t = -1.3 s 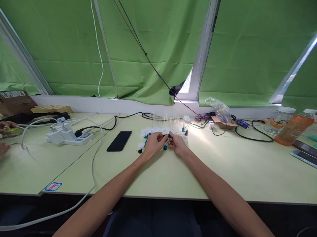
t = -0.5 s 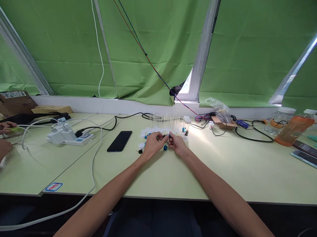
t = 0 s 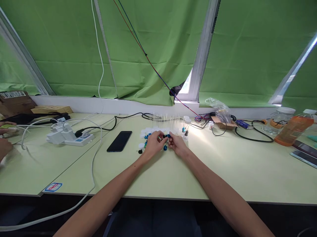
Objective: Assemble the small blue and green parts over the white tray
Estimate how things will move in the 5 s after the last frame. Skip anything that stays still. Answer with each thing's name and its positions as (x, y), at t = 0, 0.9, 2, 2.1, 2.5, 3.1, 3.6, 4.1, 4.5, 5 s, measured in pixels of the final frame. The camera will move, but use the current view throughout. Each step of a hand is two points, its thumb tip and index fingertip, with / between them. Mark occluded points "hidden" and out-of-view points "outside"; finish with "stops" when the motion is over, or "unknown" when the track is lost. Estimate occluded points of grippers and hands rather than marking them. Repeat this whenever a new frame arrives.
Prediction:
left hand: (167, 138)/(165, 138) (168, 137)/(164, 140) (168, 139)/(164, 139) (168, 138)/(164, 139) (167, 136)/(163, 145) (168, 138)/(164, 140) (168, 139)/(163, 143) (168, 139)/(164, 140) (168, 137)/(162, 145) (169, 139)/(163, 140)

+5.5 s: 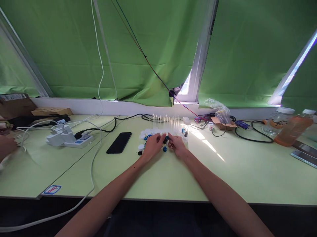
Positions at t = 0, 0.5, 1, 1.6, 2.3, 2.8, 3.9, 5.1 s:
left hand: (166, 134)/(161, 143) (166, 136)/(162, 145) (167, 139)/(163, 140) (169, 141)/(163, 142) (169, 137)/(162, 145) (171, 140)/(161, 142) (167, 134)/(164, 144) (169, 136)/(162, 143)

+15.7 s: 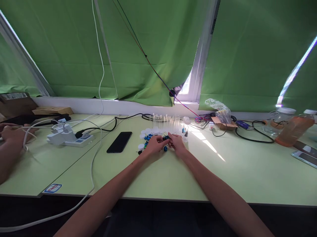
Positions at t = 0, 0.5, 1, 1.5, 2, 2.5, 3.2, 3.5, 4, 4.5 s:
left hand: (171, 140)/(163, 145) (167, 133)/(162, 143) (171, 138)/(163, 143) (171, 141)/(164, 147) (170, 137)/(163, 144) (169, 136)/(163, 143) (171, 140)/(165, 147) (171, 140)/(164, 147) (169, 136)/(163, 144) (169, 136)/(163, 144)

